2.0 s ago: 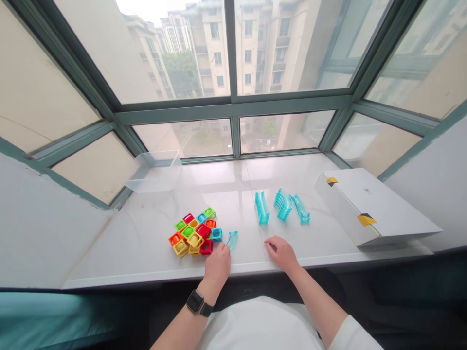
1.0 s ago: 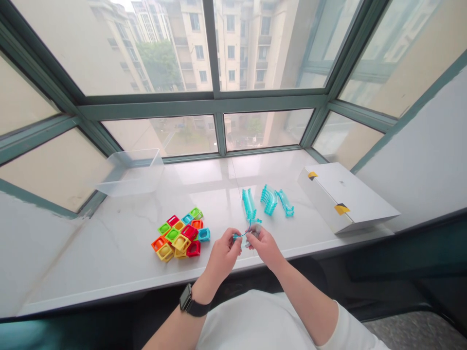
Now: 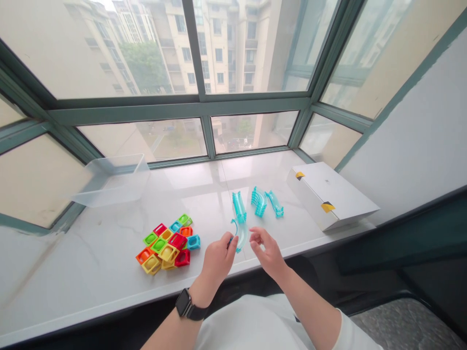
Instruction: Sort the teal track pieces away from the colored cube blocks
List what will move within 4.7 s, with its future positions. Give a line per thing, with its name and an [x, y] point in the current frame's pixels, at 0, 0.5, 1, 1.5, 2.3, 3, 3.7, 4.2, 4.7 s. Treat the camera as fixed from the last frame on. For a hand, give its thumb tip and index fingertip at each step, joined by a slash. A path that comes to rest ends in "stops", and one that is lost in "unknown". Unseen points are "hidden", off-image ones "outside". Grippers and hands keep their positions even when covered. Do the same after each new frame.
curved teal track piece: [240, 234] [261, 211] [262, 193] [259, 194] [260, 195] stops
left hand: [236, 238]/[234, 248] [260, 222]/[262, 226] [259, 203]/[261, 201] [258, 200]/[258, 199] [257, 201]/[257, 201] [257, 202]/[258, 201] [254, 201]/[255, 200] [199, 225]/[201, 228] [157, 243]/[157, 236]
right hand: [251, 240]/[249, 231] [269, 229]/[264, 226] [270, 205]/[264, 202] [268, 202]/[262, 198] [268, 203]/[262, 199] [267, 205]/[263, 198] [268, 206]/[266, 195] [266, 237]/[262, 233] [251, 247]/[248, 246]

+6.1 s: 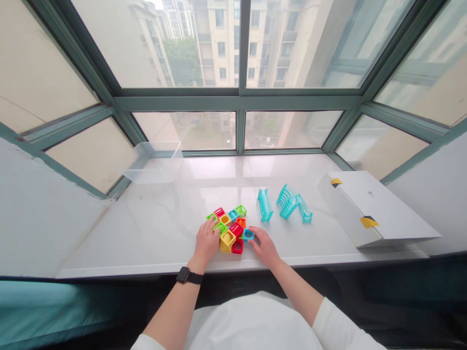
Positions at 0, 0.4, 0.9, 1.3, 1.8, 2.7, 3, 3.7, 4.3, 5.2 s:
red cube block: [236, 229] [236, 229] [236, 229] [239, 228] [249, 223] [249, 225] [254, 227] [268, 238] [295, 230] [290, 227]
left hand: [216, 228]/[220, 222] [216, 226]/[217, 219] [234, 236]/[233, 224] [234, 236]/[235, 223] [234, 235]/[235, 224] [244, 235]/[248, 227] [252, 237]/[253, 232] [267, 248]/[263, 233] [231, 230]/[229, 219] [228, 236]/[220, 218]
right hand: [251, 239]/[248, 229] [252, 240]/[250, 228] [243, 236]/[232, 223] [245, 233]/[235, 225] [248, 228]/[253, 220] [250, 228]/[246, 218] [257, 231]/[253, 217] [270, 250]/[265, 231] [292, 236]/[296, 223] [287, 233]/[291, 219]

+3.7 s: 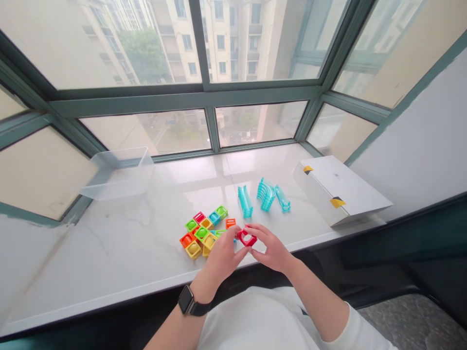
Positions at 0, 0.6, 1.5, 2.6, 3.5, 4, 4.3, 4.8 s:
red cube block: [247, 237] [275, 222] [270, 220] stops
yellow cube block: [209, 241] [209, 241] [209, 241] [210, 243] [238, 226] [229, 233] stops
left hand: [248, 246]/[243, 232] [209, 236]/[206, 224] [208, 242]/[198, 225] [215, 251]/[208, 233] [206, 251]/[199, 233] [227, 243]/[233, 232] stops
right hand: [252, 248]/[244, 230] [274, 228]/[276, 214] [269, 226]/[272, 212] [219, 245]/[214, 245] [243, 229]/[239, 229] [237, 238]/[232, 236] stops

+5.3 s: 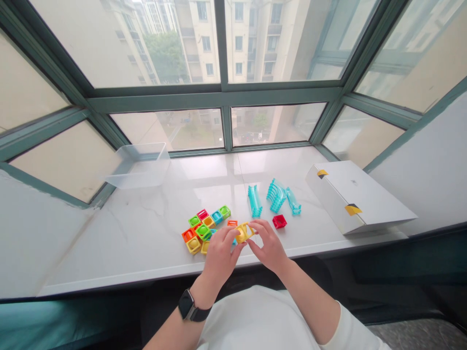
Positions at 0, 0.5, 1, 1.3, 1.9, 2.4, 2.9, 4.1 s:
yellow cube block: [244, 232] [250, 239] [262, 229] [259, 223] stops
left hand: [243, 241]/[240, 233] [245, 242]/[245, 229] [236, 238]/[236, 225] [234, 242]/[236, 231] stops
right hand: [251, 239]/[248, 224] [252, 249]/[248, 228] [259, 236]/[263, 223] [259, 231]/[262, 219] [257, 231]/[264, 219] [257, 230]/[263, 219] [258, 231]/[264, 219] [268, 227]/[271, 219]

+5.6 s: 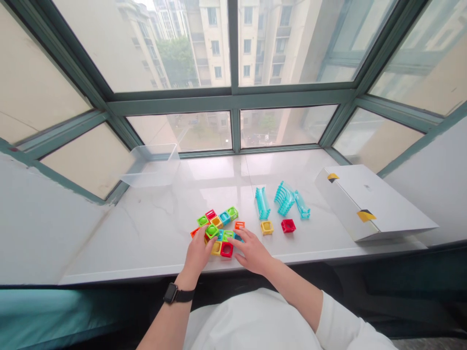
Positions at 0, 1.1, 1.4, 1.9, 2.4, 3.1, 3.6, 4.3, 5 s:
green cube block: [212, 231] [240, 234] [244, 234] [246, 234] [259, 236] [274, 244] [272, 245] stops
left hand: [214, 237]/[211, 226] [240, 239]/[239, 223] [243, 243]/[242, 225] [247, 242]/[242, 224] [254, 238]/[252, 228] [217, 229]/[215, 225] [209, 229]/[207, 226] [204, 232]/[202, 229] [205, 232]/[204, 230]
right hand: [237, 255]/[228, 240] [242, 244]/[241, 234] [247, 245]/[247, 237] [251, 245]/[252, 229] [264, 246]/[263, 228] [282, 251]/[276, 238] [279, 252]/[273, 240] [278, 251]/[272, 239] [267, 240]/[263, 229]

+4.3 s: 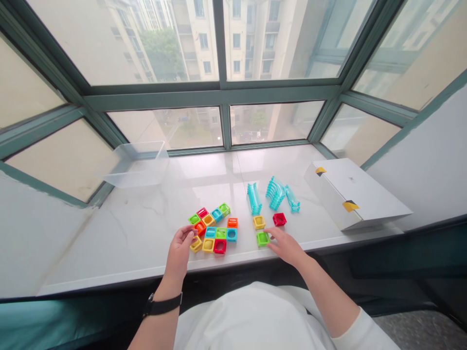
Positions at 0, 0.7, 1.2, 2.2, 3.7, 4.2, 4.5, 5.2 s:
left hand: [195, 231]/[193, 227] [196, 230]/[195, 228] [197, 232]/[196, 229] [196, 232]/[194, 229] [216, 229]/[215, 220] [217, 229]/[215, 219] [224, 225]/[220, 214] [228, 226]/[221, 213]
right hand: [270, 244]/[263, 233] [259, 234]/[255, 223] [258, 235]/[254, 223] [265, 241]/[261, 232] [241, 235]/[232, 228] [228, 251]/[223, 246] [228, 252]/[224, 250] [230, 250]/[229, 252]

